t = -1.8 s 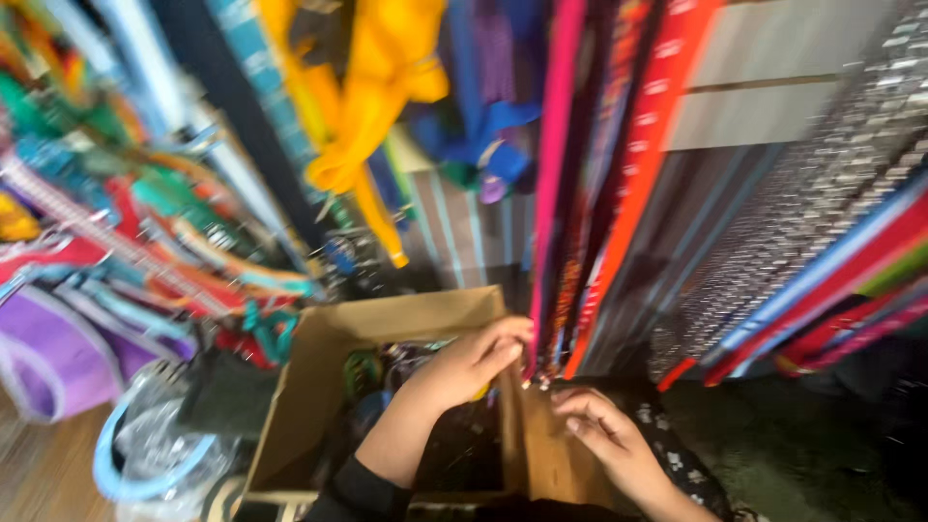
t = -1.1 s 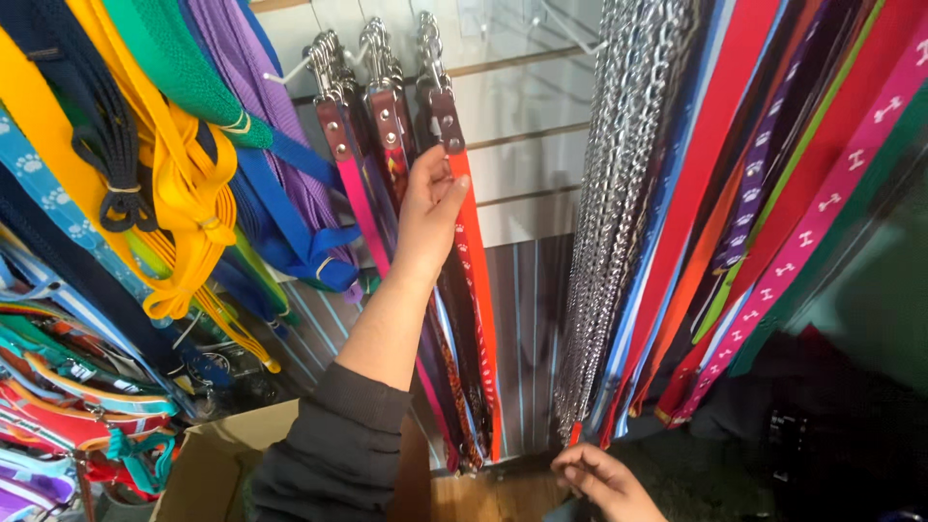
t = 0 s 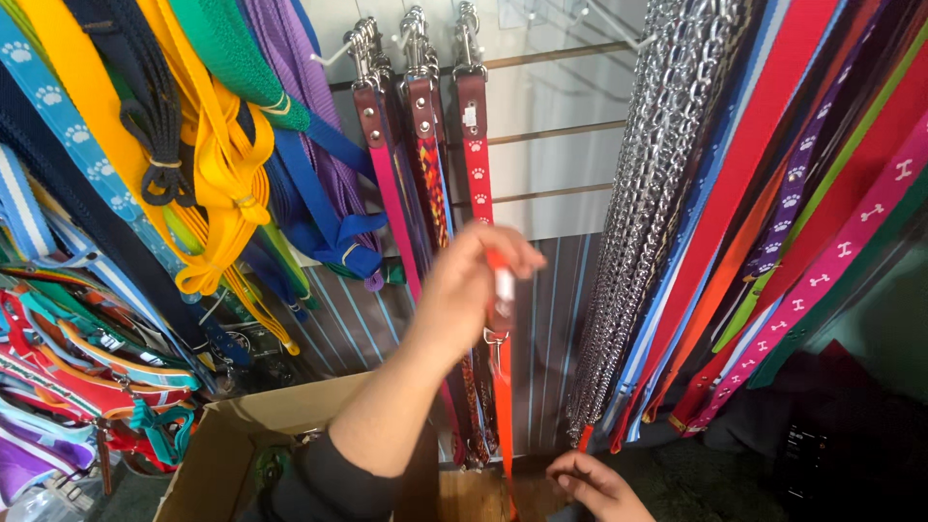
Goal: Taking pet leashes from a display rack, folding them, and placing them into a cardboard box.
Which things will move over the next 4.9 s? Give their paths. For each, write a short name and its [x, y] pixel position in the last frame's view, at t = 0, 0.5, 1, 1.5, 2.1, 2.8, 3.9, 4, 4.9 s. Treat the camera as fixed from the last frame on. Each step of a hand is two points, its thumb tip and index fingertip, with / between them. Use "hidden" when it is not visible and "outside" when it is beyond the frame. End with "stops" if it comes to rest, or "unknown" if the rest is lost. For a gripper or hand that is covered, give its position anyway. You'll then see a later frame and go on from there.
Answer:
orange nylon leash: [500, 362] [548, 476] [538, 462] [478, 401] [513, 447] [454, 446] [499, 474] [503, 470] [435, 435]
left hand: [505, 256]/[514, 252] [552, 460]/[557, 472] [537, 469]/[560, 471] [455, 341]/[474, 321] [471, 383]/[496, 378] [438, 413]/[468, 418] [481, 461]/[501, 512] [489, 454]/[501, 504] [390, 393]/[427, 385]
right hand: [561, 479]/[550, 478] [548, 491]/[535, 499] [558, 438]/[535, 430] [513, 491]/[498, 503] outside/[543, 506] [477, 508]/outside [517, 474]/[505, 437] [518, 480]/[507, 462] outside

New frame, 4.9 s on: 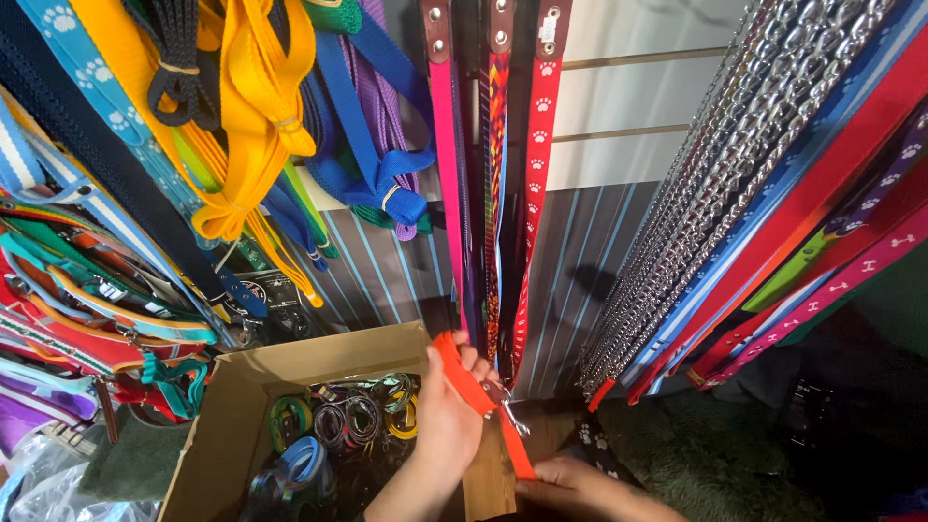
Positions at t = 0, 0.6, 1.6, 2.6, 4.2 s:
orange nylon leash: [473, 389] [493, 398] [476, 455] [283, 460] hidden
left hand: [429, 347]/[466, 339] [456, 378]/[498, 361] [518, 490]/[515, 460] [300, 473]/[315, 466] [523, 300]/[521, 273]
right hand: [520, 490]/[504, 491] [521, 485]/[509, 487] [513, 448]/[487, 399] [361, 474]/[359, 428] [542, 460]/[529, 444]

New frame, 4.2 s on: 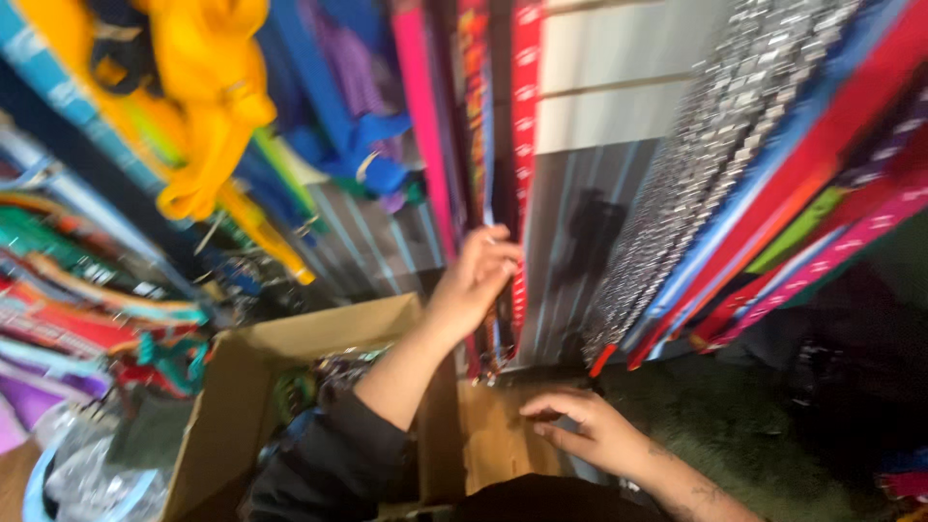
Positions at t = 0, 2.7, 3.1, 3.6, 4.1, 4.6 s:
red paw-print leash: [523, 160] [607, 269] [594, 328] [568, 330] [488, 330] [527, 339]
left hand: [513, 271]/[512, 243] [589, 175]/[622, 169] [616, 299]/[634, 315] [571, 347]/[600, 346] [484, 274]/[491, 226] [495, 330]/[518, 312]
right hand: [535, 430]/[523, 415] [575, 382]/[561, 374] [593, 311]/[579, 275] [588, 270]/[568, 260] [514, 386]/[505, 395] [554, 378]/[538, 338]

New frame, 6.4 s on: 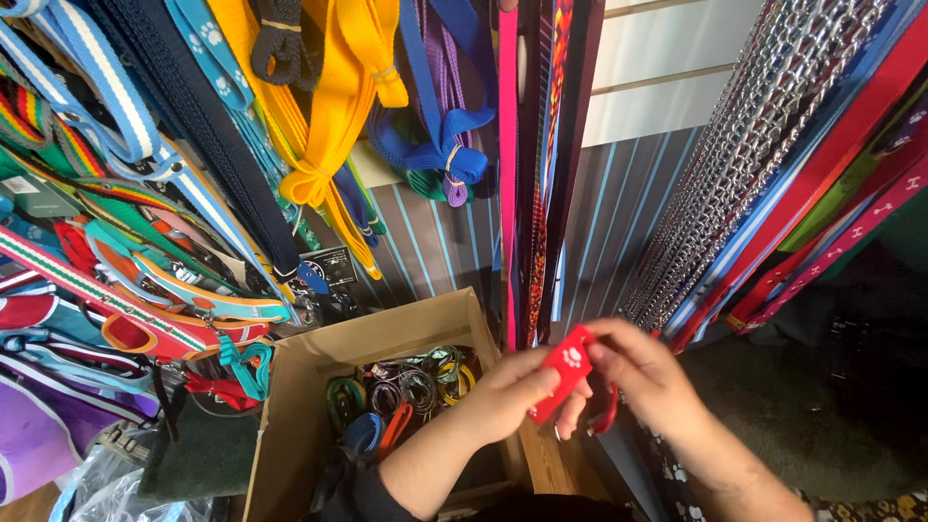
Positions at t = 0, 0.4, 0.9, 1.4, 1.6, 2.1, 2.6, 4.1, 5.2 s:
red paw-print leash: [567, 371] [532, 364] [495, 364] [500, 370] [500, 376] [446, 385] [412, 416] hidden hidden
maroon leash: [574, 130] [574, 130] [574, 130] [574, 130] [574, 130] [574, 130] [574, 130] [574, 130] [619, 130]
left hand: [565, 377]/[586, 395] [508, 335]/[538, 389] [468, 353]/[506, 338] [513, 396]/[490, 393] [515, 413]/[509, 407] [461, 380]/[476, 370] [368, 399]/[376, 391] [569, 261]/[581, 255] [605, 27]/outside
right hand: [595, 350]/[579, 333] [563, 388]/[554, 380] [529, 471]/[519, 470] [636, 355]/[526, 377] [567, 388]/[498, 353] [466, 426]/[462, 349] [442, 417]/[420, 373] [583, 366]/[573, 365] unknown

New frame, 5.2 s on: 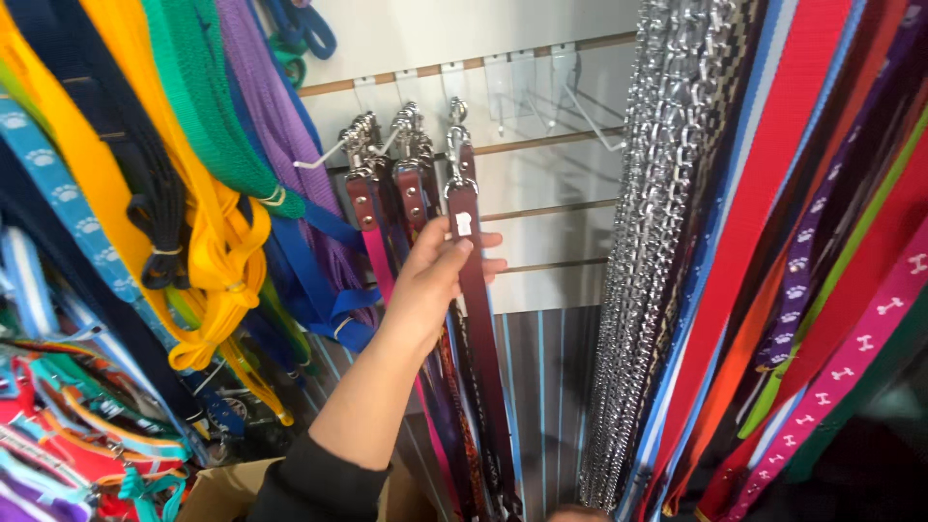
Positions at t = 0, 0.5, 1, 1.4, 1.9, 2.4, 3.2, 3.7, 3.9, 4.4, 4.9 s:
maroon leash: [480, 326] [469, 357] [474, 412] [530, 500] [521, 517] [472, 504] [450, 515] [432, 515] outside outside [443, 521]
left hand: [464, 242]/[470, 218] [461, 290]/[481, 244] [474, 366]/[497, 364] [515, 493]/[531, 513] outside [439, 472]/[473, 435] [396, 442]/[444, 407] [378, 424]/[418, 400] [417, 464]/[466, 448] outside [386, 494]/[453, 501]

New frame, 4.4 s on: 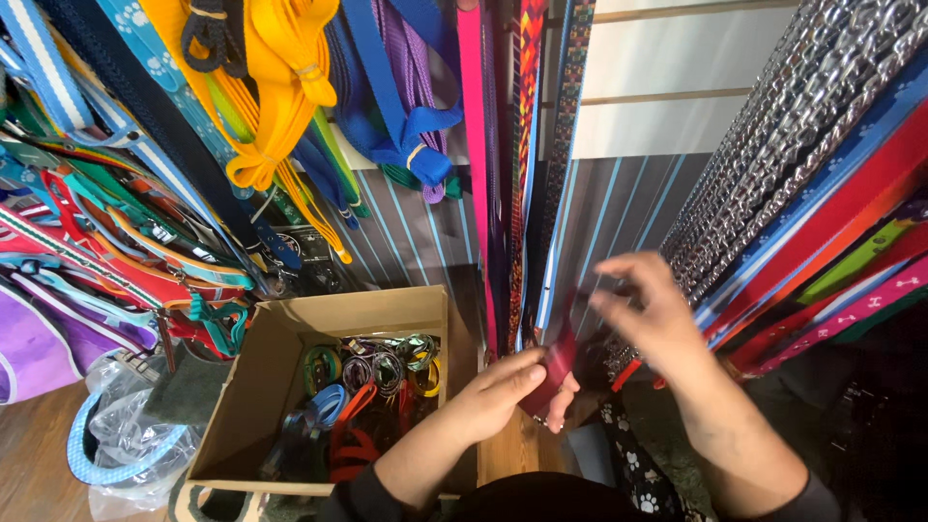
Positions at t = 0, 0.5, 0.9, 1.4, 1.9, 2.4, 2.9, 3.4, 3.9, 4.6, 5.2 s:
maroon leash: [552, 374] [509, 354] [495, 363] [537, 373] [478, 402] [437, 386] [527, 451] [486, 423] [437, 375] [421, 373] [421, 378]
left hand: [544, 374]/[576, 391] [469, 325]/[535, 335] [459, 349]/[510, 308] [527, 402]/[536, 399] [464, 399]/[504, 401] [378, 363]/[438, 316] [478, 445]/[503, 419] [466, 432]/[481, 454] [391, 356]/[421, 361] [425, 419]/[440, 363] [432, 359]/[431, 360]
right hand: [606, 297]/[605, 272] [536, 395]/[523, 401] [512, 437]/[495, 435] [555, 359]/[558, 373] [539, 394]/[489, 415] [495, 447]/[441, 447] [531, 490]/[499, 428] [528, 413]/[519, 407] [469, 439]/[451, 441] [464, 373]/[431, 402] [467, 396]/[450, 400]

